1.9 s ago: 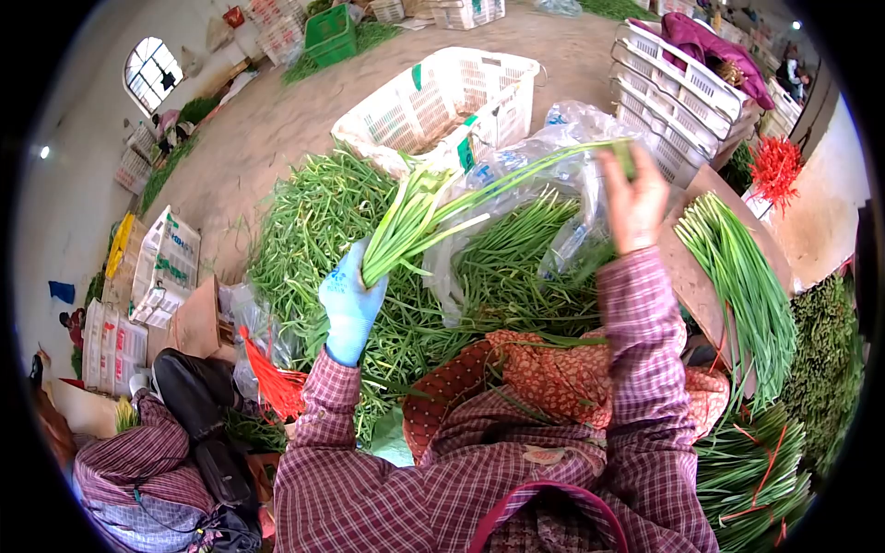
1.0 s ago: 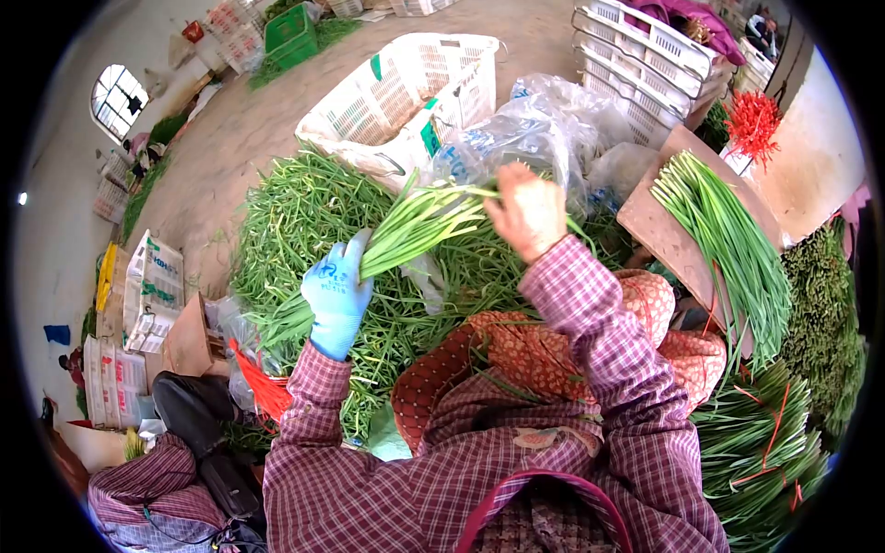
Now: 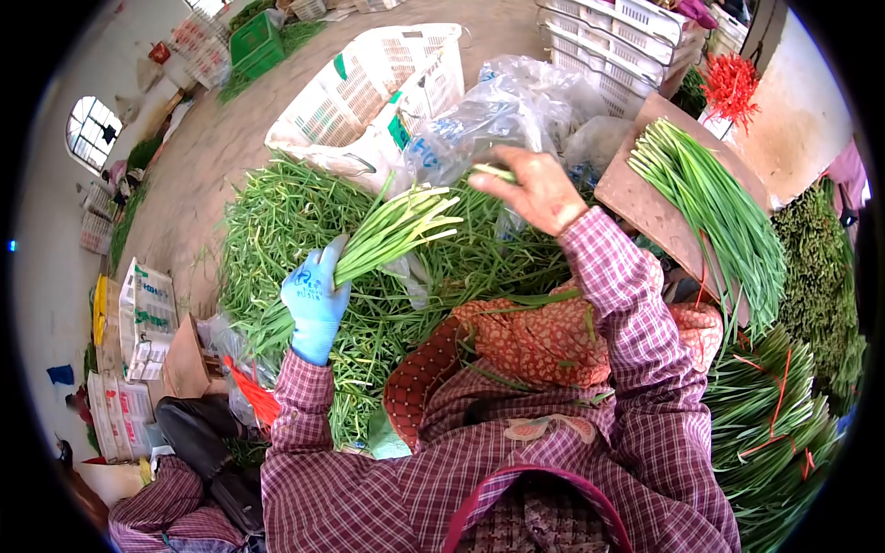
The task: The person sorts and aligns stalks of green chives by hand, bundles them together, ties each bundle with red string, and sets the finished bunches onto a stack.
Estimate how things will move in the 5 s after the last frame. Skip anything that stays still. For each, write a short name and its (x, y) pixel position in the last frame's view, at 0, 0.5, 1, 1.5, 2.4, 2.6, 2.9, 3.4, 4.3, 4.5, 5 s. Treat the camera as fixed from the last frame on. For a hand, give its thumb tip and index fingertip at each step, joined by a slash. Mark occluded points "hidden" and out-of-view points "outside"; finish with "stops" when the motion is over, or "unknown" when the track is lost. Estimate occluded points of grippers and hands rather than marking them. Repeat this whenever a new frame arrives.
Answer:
handful of green chives: (359, 257) (359, 252) (369, 254) (372, 266) (413, 243) (451, 242) (464, 249) (472, 259) (395, 256) (410, 251) (415, 254)
left hand: (344, 278)/(343, 237) (353, 269)/(347, 242) (376, 263)/(362, 232) (372, 276)/(384, 271) (438, 258)/(430, 240) (474, 258)/(466, 241) (451, 255)/(481, 258) (450, 214)/(466, 201) (389, 203)/(401, 185) (414, 209)/(422, 199) (428, 217)/(432, 212)
right hand: (475, 183)/(481, 166) (513, 175)/(520, 169) (429, 218)/(446, 203) (450, 204)/(462, 197) (442, 170)/(472, 139) (444, 153)/(474, 134) (482, 146)/(477, 137) (487, 158)/(477, 161) (485, 130)/(492, 107) (416, 157)/(418, 147) (428, 163)/(437, 151)

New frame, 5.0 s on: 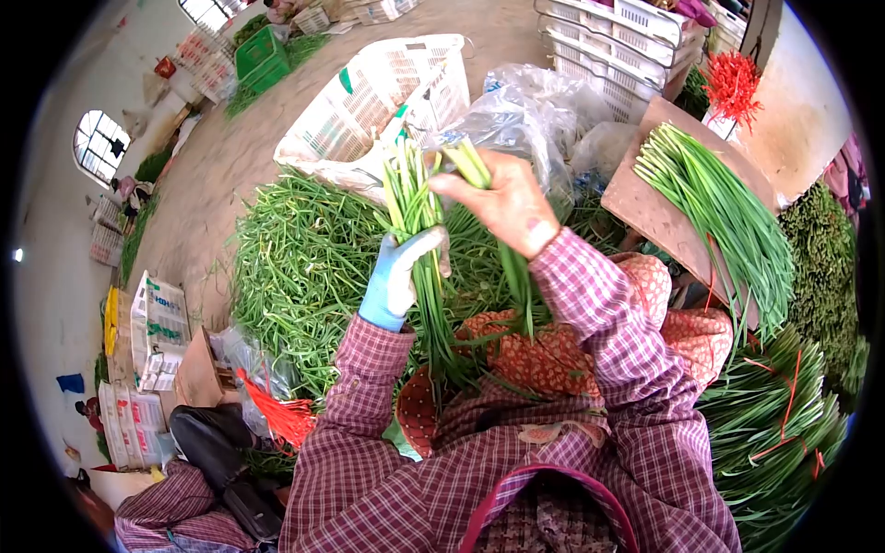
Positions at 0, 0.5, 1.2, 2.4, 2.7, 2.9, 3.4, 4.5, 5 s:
handful of green chives: (423, 270) (408, 274) (426, 279) (427, 283) (423, 279) (423, 278) (407, 283) (445, 279) (518, 229)
left hand: (435, 233)/(439, 228) (394, 233)/(413, 224) (411, 235)/(429, 225) (389, 216)/(418, 202) (393, 223)/(420, 212) (412, 235)/(419, 220) (395, 230)/(402, 225) (394, 206)/(409, 199) (339, 214)/(348, 207)
right hand: (433, 182)/(442, 169) (666, 72)/(646, 65) (449, 246)/(457, 246) (422, 256)/(444, 241) (439, 249)/(445, 244) (440, 252)/(457, 266) (455, 298)/(457, 293) (464, 182)/(466, 170) (560, 132)/(554, 138)

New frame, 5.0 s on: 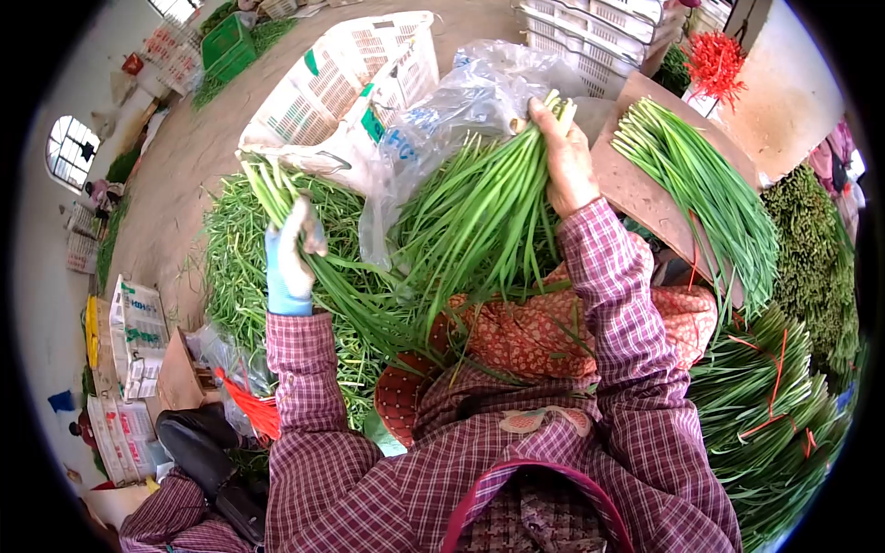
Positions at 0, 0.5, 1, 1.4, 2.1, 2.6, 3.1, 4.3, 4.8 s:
handful of green chives: (491, 207) (496, 222) (492, 233) (453, 241) (457, 238) (456, 237) (492, 156) (331, 140) (473, 211)
left hand: (299, 201)/(309, 192) (385, 204)/(400, 195) (387, 218)/(407, 213) (383, 199)/(398, 188) (421, 213)/(427, 201) (396, 201)/(409, 190) (280, 196)/(257, 152) (209, 59)/(217, 53) (602, 272)/(609, 267)
right hand: (535, 103)/(529, 110) (438, 148)/(445, 144) (423, 169)/(428, 158) (410, 171)/(422, 140) (421, 155)/(421, 152) (416, 158)/(422, 151) (444, 70)/(451, 63) (507, 257)/(502, 243) (628, 213)/(628, 188)

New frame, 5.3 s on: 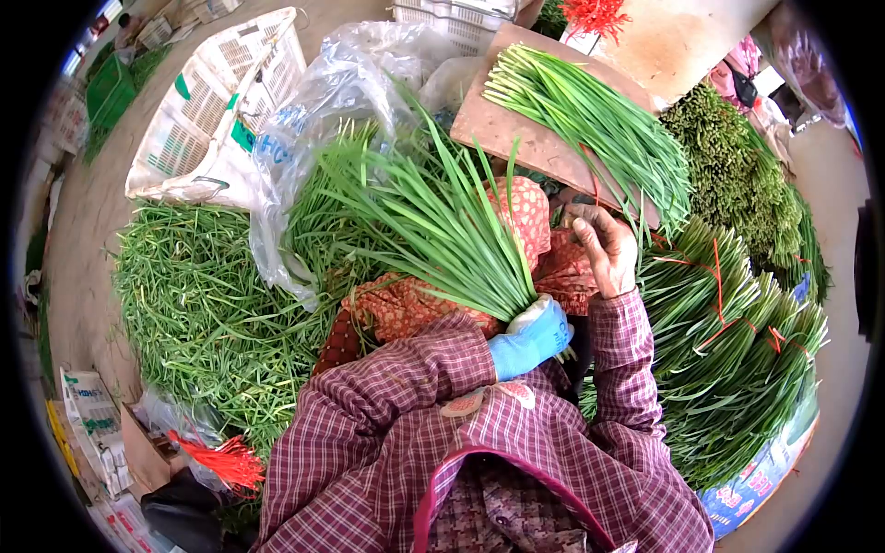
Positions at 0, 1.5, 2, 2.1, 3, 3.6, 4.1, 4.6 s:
handful of green chives: (467, 249) (463, 259) (455, 261) (454, 260) (455, 259) (462, 277) (258, 188) (278, 148)
left hand: (551, 332)/(550, 327) (551, 341)/(557, 330) (553, 339)/(555, 331) (551, 343)/(553, 332) (549, 345)/(555, 332) (556, 332)/(550, 331) (70, 191)/(79, 186) (138, 57)/(150, 54)
right hand: (578, 223)/(570, 212) (485, 155)/(490, 147) (462, 213)/(466, 200) (463, 212)/(470, 196) (465, 210)/(473, 200) (449, 128)/(463, 124) (462, 135)/(473, 138) (327, 225)/(382, 24)

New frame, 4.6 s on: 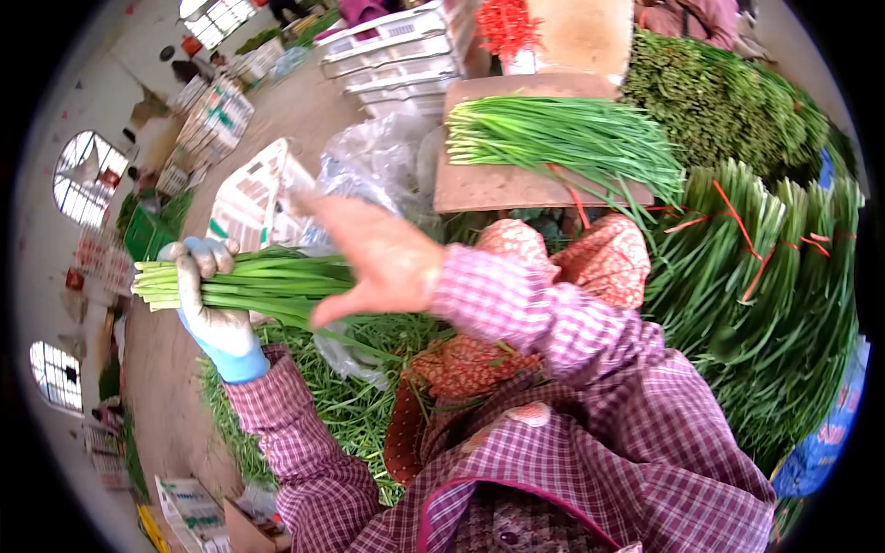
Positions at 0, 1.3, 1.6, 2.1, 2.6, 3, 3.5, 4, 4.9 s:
handful of green chives: (277, 283) (524, 142) (527, 143) hidden hidden hidden hidden hidden hidden
red tying string: (573, 196) (573, 196) (573, 196) (573, 196) (545, 172) (501, 168) (499, 123) (493, 147) (505, 117)
left hand: (181, 257)/(186, 254) (509, 102)/(504, 96) (509, 150)/(506, 96) (503, 144)/(505, 97) (504, 141)/(503, 99) (498, 142)/(504, 99) (506, 161)/(503, 103) (511, 158)/(503, 107) (489, 96)/(483, 80)
right hand: (318, 319)/(298, 191) (513, 134)/(519, 98) (514, 138)/(518, 101) (559, 121)/(569, 118) (557, 196)/(569, 199) (486, 145)/(496, 137) (505, 111)/(502, 112) (519, 90)/(516, 88) (505, 113)/(507, 109)

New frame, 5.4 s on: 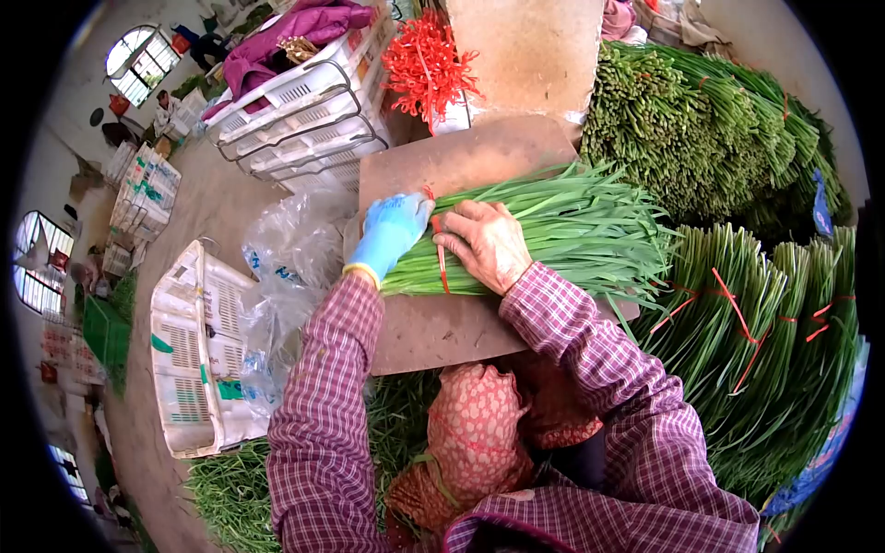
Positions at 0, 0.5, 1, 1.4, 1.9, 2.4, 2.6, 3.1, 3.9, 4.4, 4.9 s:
large bundle of green chives: (526, 238) (524, 236) (539, 237) (532, 241) (530, 239) (526, 237) (530, 237) (528, 241) (537, 314) stops
red tying string: (440, 249) (438, 238) (428, 247) (434, 251) (439, 254) (443, 257) (440, 251) (441, 256) (469, 330) stops
left hand: (427, 207)/(419, 207) (423, 184)/(414, 193) (436, 195)/(416, 192) (436, 185)/(434, 190) (443, 193)/(424, 191) (441, 193)/(430, 193) (445, 190)/(445, 193) (446, 198)/(447, 195) (451, 296)/(449, 289) (450, 294)/(448, 287) (464, 318)/(458, 305)
right hand: (440, 239)/(446, 229) (435, 236)/(431, 217) (433, 239)/(432, 222) (437, 245)/(439, 229) (438, 243)/(439, 225) (439, 247)/(442, 233) (439, 247)/(440, 230) (438, 252)/(440, 232) (467, 336)/(479, 326) stops

